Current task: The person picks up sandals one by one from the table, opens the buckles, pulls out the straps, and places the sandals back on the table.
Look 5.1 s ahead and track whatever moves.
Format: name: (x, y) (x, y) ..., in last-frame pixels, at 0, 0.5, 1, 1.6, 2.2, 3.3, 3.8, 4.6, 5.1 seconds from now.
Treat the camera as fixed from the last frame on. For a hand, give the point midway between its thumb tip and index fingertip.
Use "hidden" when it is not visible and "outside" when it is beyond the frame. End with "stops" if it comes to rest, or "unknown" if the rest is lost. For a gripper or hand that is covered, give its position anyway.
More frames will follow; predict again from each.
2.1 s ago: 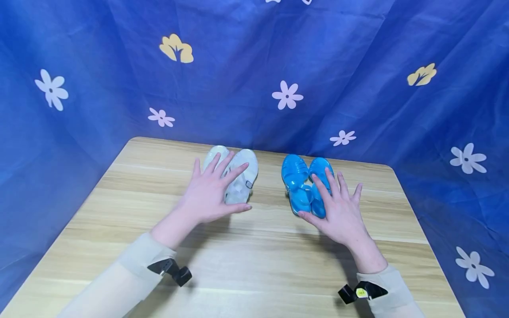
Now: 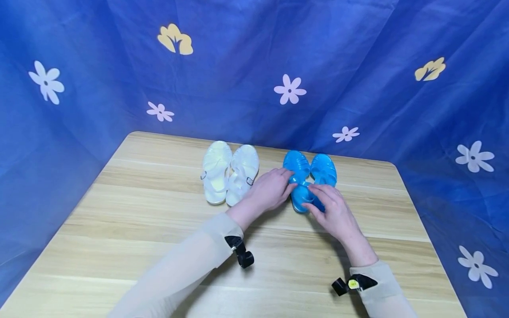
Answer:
blue jelly sandal: (300, 181) (299, 181) (296, 185) (291, 195) (285, 204) (274, 218) stops
left hand: (282, 179) (279, 185) (274, 188) (268, 196) (261, 206) (250, 225) (249, 228) (245, 224) (245, 231)
right hand: (293, 198) (292, 203) (286, 209) (279, 221) (271, 235) (258, 257) (257, 261) (250, 237) (247, 230)

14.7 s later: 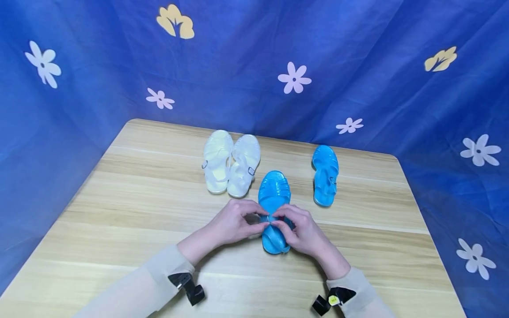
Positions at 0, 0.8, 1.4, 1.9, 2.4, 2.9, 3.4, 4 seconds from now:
right hand: (258, 222) (256, 221) (265, 221) (261, 220) (258, 222) (267, 220) stops

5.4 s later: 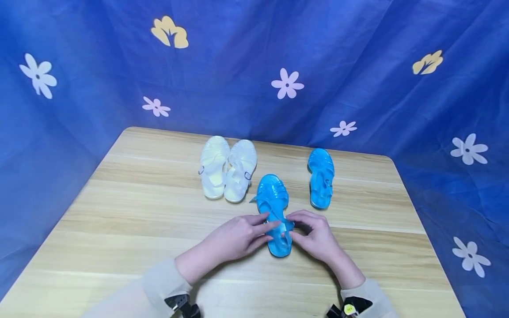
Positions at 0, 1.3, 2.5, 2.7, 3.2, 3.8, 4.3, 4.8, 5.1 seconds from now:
blue jelly sandal: (275, 214) (280, 190) (284, 175) stops
blue jelly sandal: (321, 178) (321, 178) (321, 178) (321, 178) (321, 178) (321, 178) (321, 179) (320, 185) (319, 189)
left hand: (262, 231) (254, 199) (262, 180) (261, 180) (266, 184) (297, 181) (303, 176) (302, 184) (302, 191)
right hand: (272, 227) (277, 199) (282, 185) (283, 187) (289, 193) (318, 182) (317, 183) (314, 189) (314, 195)

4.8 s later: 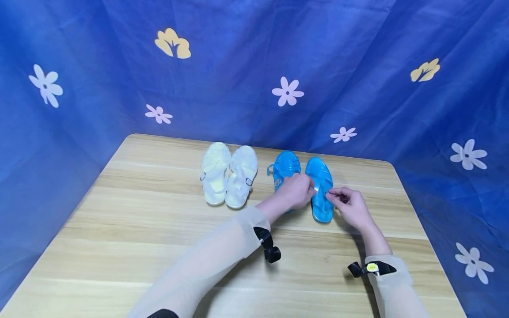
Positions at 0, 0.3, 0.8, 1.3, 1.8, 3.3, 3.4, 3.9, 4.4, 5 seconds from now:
blue jelly sandal: (321, 190) (320, 194) (320, 202) (318, 210) (315, 219) (309, 239) (307, 240) stops
left hand: (303, 189) (303, 196) (300, 204) (298, 214) (294, 222) (282, 245) (281, 245) (287, 237) (302, 254) (300, 257)
right hand: (315, 194) (315, 200) (318, 209) (319, 219) (317, 229) (310, 253) (309, 254) (306, 256) (304, 261) (304, 263)

